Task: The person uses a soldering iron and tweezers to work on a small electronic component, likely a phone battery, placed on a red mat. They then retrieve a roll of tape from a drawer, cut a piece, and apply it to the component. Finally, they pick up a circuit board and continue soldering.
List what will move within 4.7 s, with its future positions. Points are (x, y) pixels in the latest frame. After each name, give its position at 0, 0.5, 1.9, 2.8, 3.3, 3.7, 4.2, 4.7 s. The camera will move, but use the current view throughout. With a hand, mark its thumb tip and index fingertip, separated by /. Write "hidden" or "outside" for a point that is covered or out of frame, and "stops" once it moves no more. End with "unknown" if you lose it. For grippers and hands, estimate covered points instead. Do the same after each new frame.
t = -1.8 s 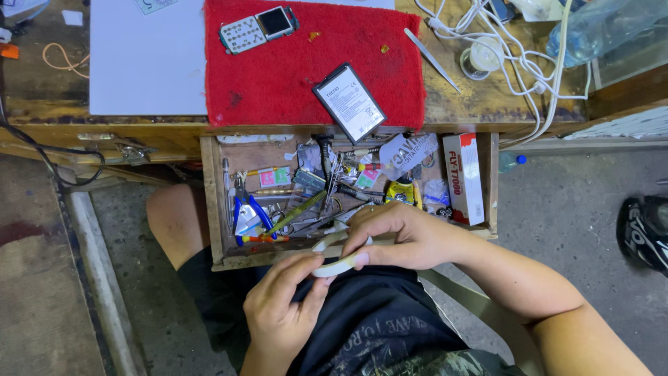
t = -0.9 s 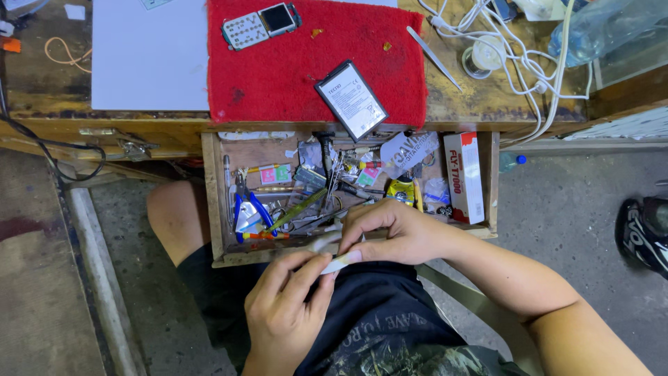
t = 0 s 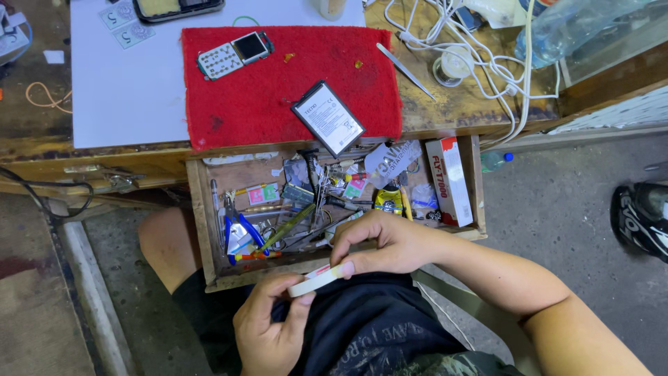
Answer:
roll of white tape: (317, 278) (326, 277) (328, 281) (320, 277) (312, 265) (287, 261) (308, 273) (315, 277)
left hand: (310, 289)/(297, 277) (323, 294)/(313, 277) (322, 304)/(311, 288) (317, 305)/(309, 290) (308, 291)/(288, 285) (287, 284)/(288, 276) (309, 306)/(314, 288) (313, 304)/(316, 281)
right hand: (345, 273)/(337, 272) (339, 282)/(334, 277) (343, 293)/(335, 286) (340, 280)/(331, 282) (331, 280)/(322, 275) (314, 295)/(303, 278) (334, 280)/(317, 260) (338, 282)/(326, 275)

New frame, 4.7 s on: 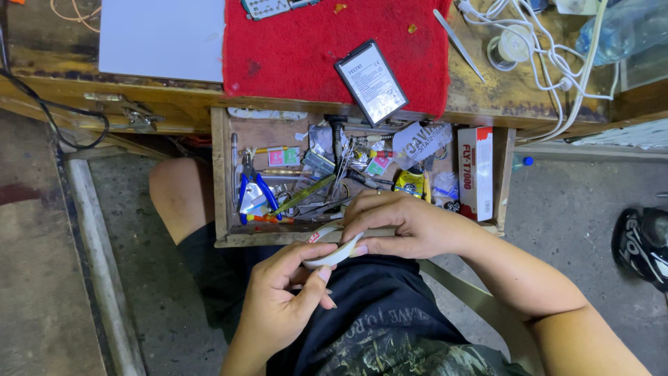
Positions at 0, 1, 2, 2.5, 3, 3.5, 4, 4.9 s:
roll of white tape: (334, 245) (332, 246) (331, 220) (328, 233) (326, 234) (325, 236) (332, 233) (345, 237)
left hand: (327, 271)/(333, 250) (323, 270)/(329, 250) (307, 246)/(300, 233) (302, 253)/(296, 244) (300, 253)/(295, 246) (303, 264)/(296, 260) (310, 272)/(303, 267) (328, 257)/(319, 242)
right hand: (359, 254)/(347, 245) (357, 257)/(345, 245) (337, 263)/(338, 246) (326, 273)/(328, 257) (323, 272)/(329, 259) (324, 266)/(325, 254) (327, 267)/(312, 246) (355, 252)/(349, 246)

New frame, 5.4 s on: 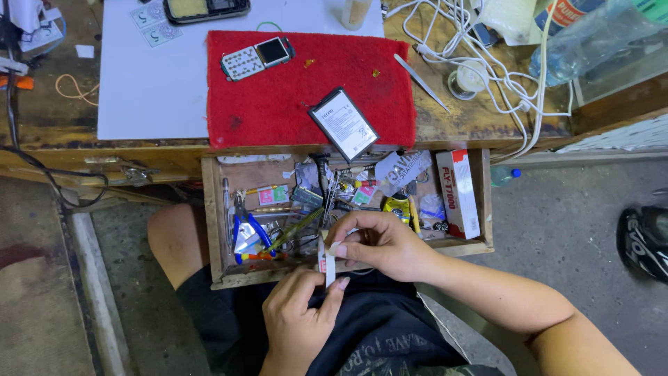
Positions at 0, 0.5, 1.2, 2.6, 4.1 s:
roll of white tape: (326, 257) (333, 263) (342, 236) (350, 213) (347, 202)
metal scissors: hidden hidden (298, 242) (272, 257) (298, 257)
yellow utility knife: (295, 228) (295, 228) (281, 218) (280, 207) (280, 207)
left hand: (344, 280)/(325, 282) (322, 273)/(307, 261) (290, 248)/(284, 236) (250, 292)/(229, 278) (282, 280)/(268, 273)
right hand: (340, 251)/(336, 247) (345, 247)/(342, 243) (351, 233)/(347, 228) (353, 211)/(351, 211) (357, 205)/(355, 203)

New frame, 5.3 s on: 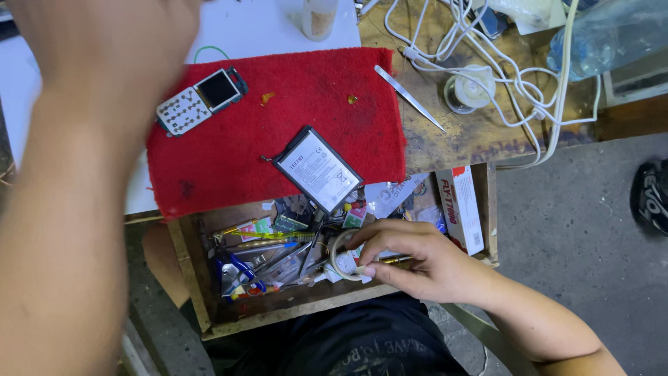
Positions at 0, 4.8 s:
right hand: (367, 274)/(364, 268) (404, 188)/(406, 179)

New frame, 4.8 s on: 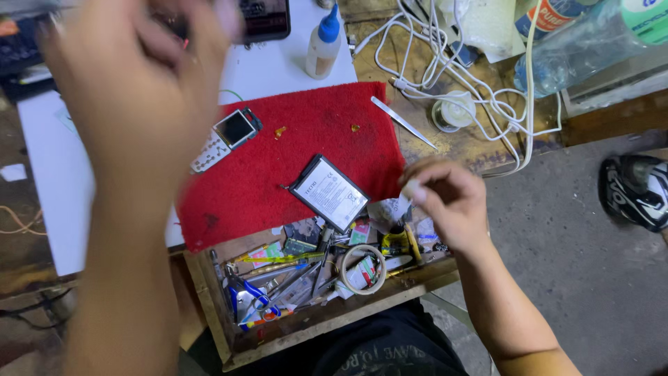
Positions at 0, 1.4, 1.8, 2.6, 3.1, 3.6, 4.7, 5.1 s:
phone battery with white label: (329, 192) (343, 196) (365, 226) (346, 283) (341, 284) (335, 291) (351, 298) (349, 296)
small strip of tape: hidden (278, 324) (283, 329) (311, 331) (317, 304) (318, 304) (330, 310) (331, 307)
left hand: (249, 38)/(221, 0) (279, 328)/(274, 323) (280, 330)/(273, 325) (310, 338)/(299, 337) (318, 310)/(304, 317) (323, 308)/(303, 316) (314, 316)/(319, 311) (323, 315)/(330, 309)
right hand: (411, 193)/(412, 185) (336, 201)/(352, 174) (383, 211)/(375, 200) (348, 291)/(334, 277) (342, 293)/(329, 284) (336, 304)/(324, 292) (335, 303)/(345, 291) (333, 308)/(345, 304)

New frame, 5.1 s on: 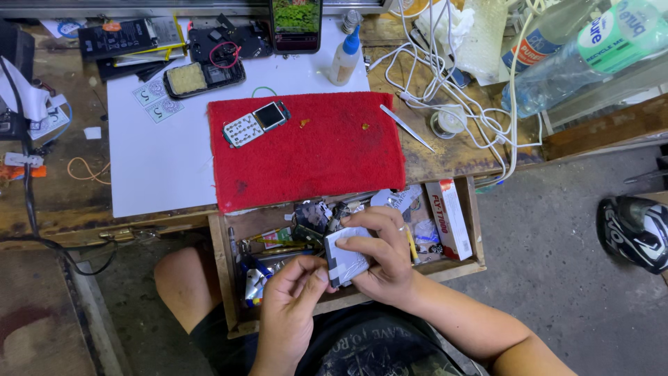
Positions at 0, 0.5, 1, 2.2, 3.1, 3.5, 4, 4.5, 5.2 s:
phone battery with white label: (348, 255) (342, 257) (332, 262) (322, 262) (332, 257) (334, 262) (276, 236) (125, 30) (145, 19)
left hand: (324, 272)/(331, 270) (315, 274)/(320, 273) (328, 275)/(322, 282) (312, 274)/(311, 275) (313, 272)/(310, 271) (315, 269)/(308, 270) (262, 247)/(250, 241) (92, 14)/(64, 8) (265, 136)/(253, 114)
right hand: (334, 257)/(343, 240) (330, 260)/(334, 244) (325, 268)/(320, 253) (329, 282)/(311, 255) (337, 280)/(321, 250) (336, 288)/(327, 250) (371, 241)/(355, 223) (401, 150)/(404, 154) (395, 148)/(400, 151)

